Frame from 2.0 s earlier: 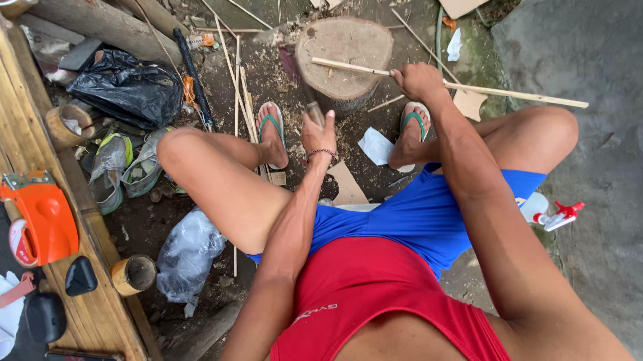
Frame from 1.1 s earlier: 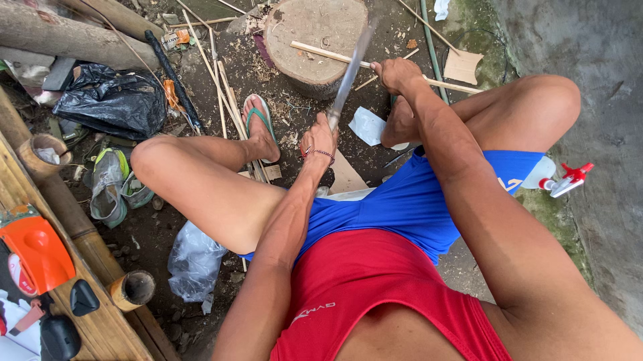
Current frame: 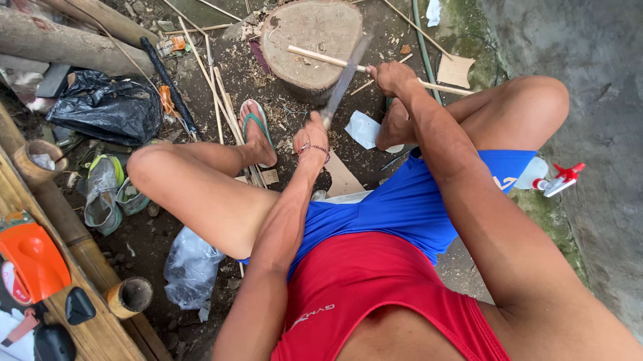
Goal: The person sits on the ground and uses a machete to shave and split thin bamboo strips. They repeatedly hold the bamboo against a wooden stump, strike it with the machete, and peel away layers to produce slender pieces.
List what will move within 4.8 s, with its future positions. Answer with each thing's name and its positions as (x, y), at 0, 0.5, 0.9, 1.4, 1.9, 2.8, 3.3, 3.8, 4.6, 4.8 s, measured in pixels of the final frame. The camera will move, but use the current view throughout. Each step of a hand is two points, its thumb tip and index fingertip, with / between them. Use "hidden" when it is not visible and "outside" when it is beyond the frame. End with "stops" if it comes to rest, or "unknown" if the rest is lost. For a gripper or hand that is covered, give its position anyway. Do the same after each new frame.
machete with wooden handle: (346, 78) (345, 72) (344, 75) (313, 51) (272, 19) (251, 29) (235, 34) (292, 77) (366, 38) (342, 29)
long thin bamboo strip: (382, 72) (379, 71) (378, 71) (389, 68) (410, 2) outside outside outside outside (368, 4)
left hand: (326, 127)/(316, 119) (327, 126)/(316, 115) (331, 129)/(318, 117) (319, 111)/(303, 104) (292, 86)/(268, 81) (304, 88)/(287, 82) (294, 88)/(282, 96) (311, 101)/(305, 117) (345, 123)/(340, 120) (336, 105)/(331, 108)
right hand: (362, 63)/(379, 79) (361, 63)/(377, 76) (361, 63)/(377, 78) (359, 58)/(375, 68) (318, 61)/(325, 52) outside unknown

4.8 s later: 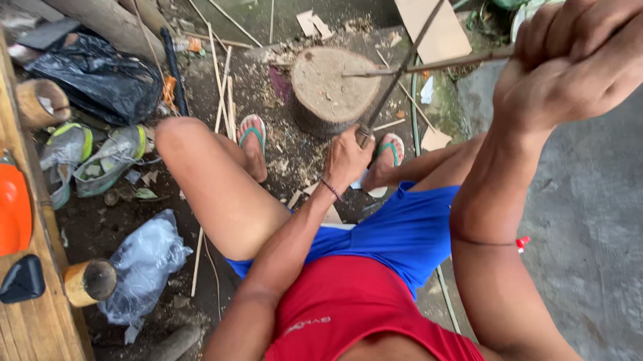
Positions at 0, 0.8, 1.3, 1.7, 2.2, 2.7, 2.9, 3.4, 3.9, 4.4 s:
machete with wooden handle: (398, 76) (369, 109) (374, 121) (367, 106) (339, 69) outside outside outside outside outside
long thin bamboo strip: (467, 59) (482, 60) (488, 76) (491, 85) (363, 161) (326, 45) (347, 47) (354, 40) (355, 33) (344, 34)
left hand: (374, 134)/(367, 136) (376, 141)/(364, 153) (378, 150)/(372, 149) (365, 147)/(360, 151) (348, 97)/(361, 108) (329, 47)/(318, 40) (350, 60)/(342, 51) (360, 59)/(351, 54) (364, 44)/(350, 42) (353, 50)/(335, 40)
right hand: outside/(583, 56) outside/(606, 54) outside/(604, 90) outside/(603, 107) (363, 315)/(374, 261) outside outside/(118, 341) outside/(136, 336) (140, 339)/(167, 305) outside/(425, 12)

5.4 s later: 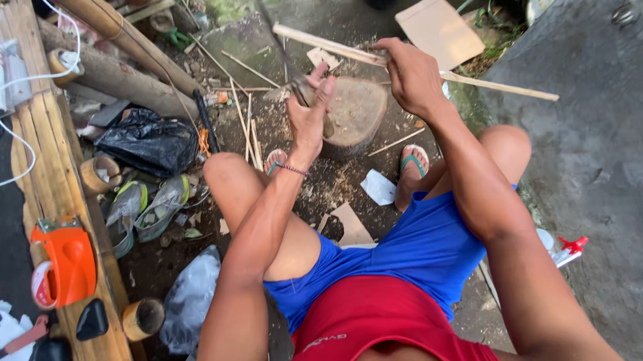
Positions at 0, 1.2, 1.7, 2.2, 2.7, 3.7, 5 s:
machete with wooden handle: (285, 60) (317, 113) (358, 133) (336, 132) (358, 133) (354, 126) (357, 134)
long thin bamboo strip: (414, 66) (410, 129) (409, 128) (411, 128) (408, 132) (414, 123) (412, 124)
left hand: (327, 87)/(319, 78) (328, 132)/(323, 137) (357, 167)/(347, 179) (364, 135)/(359, 145) (354, 174)/(345, 178) (354, 165)/(344, 168) (355, 177)/(341, 177)
right hand: (391, 58)/(382, 46) (407, 128)/(415, 131) (407, 129)/(411, 133) (407, 127)/(413, 133) (398, 127)/(408, 139) (409, 120)/(413, 120) (405, 120)/(412, 121)

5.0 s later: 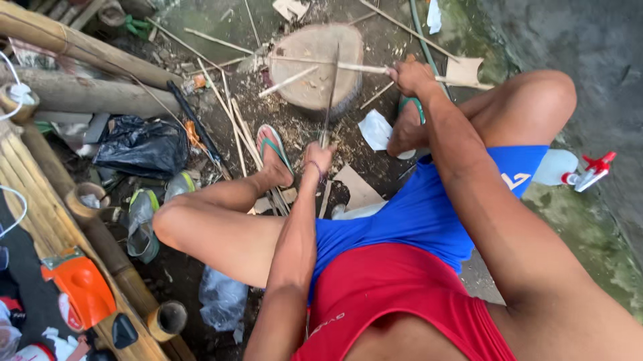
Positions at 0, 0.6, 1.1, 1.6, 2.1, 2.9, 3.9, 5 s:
machete with wooden handle: (331, 96) (320, 99) (288, 68) (312, 70) (326, 80) (324, 96) (222, 40) (97, 48)
long thin bamboo strip: (387, 71) (413, 76) (410, 77) (406, 78) (408, 80) (406, 80) (364, 60) (216, 49)
left hand: (339, 145)/(325, 147) (334, 113)/(326, 121) (320, 90)/(313, 97) (331, 106)/(323, 110) (337, 126)/(332, 129) (335, 111)/(330, 106) (282, 85)/(280, 92) (217, 67)/(191, 67)
right hand: (377, 68)/(388, 67) (377, 67)/(391, 74) (377, 68)/(389, 73) (377, 70)/(387, 72) (382, 71)/(388, 75) (383, 71)/(389, 76) (338, 53)/(357, 74) (224, 63)/(209, 50)

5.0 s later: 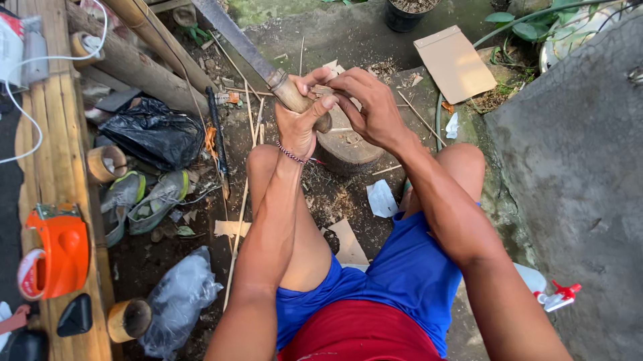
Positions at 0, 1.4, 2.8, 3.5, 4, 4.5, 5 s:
machete with wooden handle: (246, 50) (353, 90) (391, 112) (342, 110) (385, 145) (378, 130) (389, 127)
long thin bamboo strip: (337, 88) (403, 77) (460, 95) (430, 97) (431, 108) (426, 111) (425, 103)
left hand: (330, 101)/(305, 93) (372, 126)/(360, 132) (371, 168)/(363, 158) (355, 148)/(349, 152) (395, 177)/(384, 184) (393, 171)/(385, 184) (390, 180)/(382, 189)
right hand: (337, 101)/(334, 87) (408, 58)/(424, 49) (512, 56)/(501, 54) (465, 75)/(451, 77) (494, 82)/(463, 98) (495, 82)/(469, 97) (479, 75)/(462, 89)

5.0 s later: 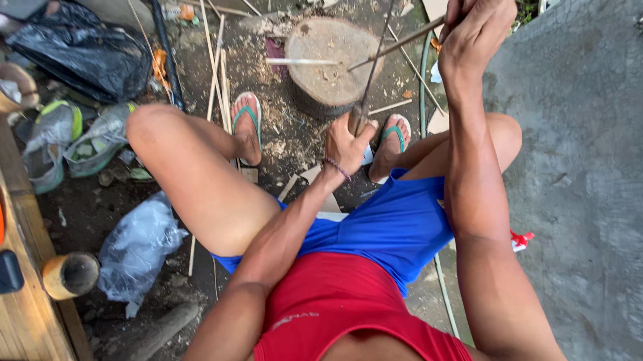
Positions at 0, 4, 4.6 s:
machete with wooden handle: (375, 62) (356, 87) (368, 111)
long thin bamboo strip: (422, 31) (430, 37) (441, 36)
left hand: (371, 127)/(360, 137) (364, 140)/(358, 143) (366, 140)/(360, 143)
right hand: outside/(468, 15) outside/(503, 11) outside/(504, 13)

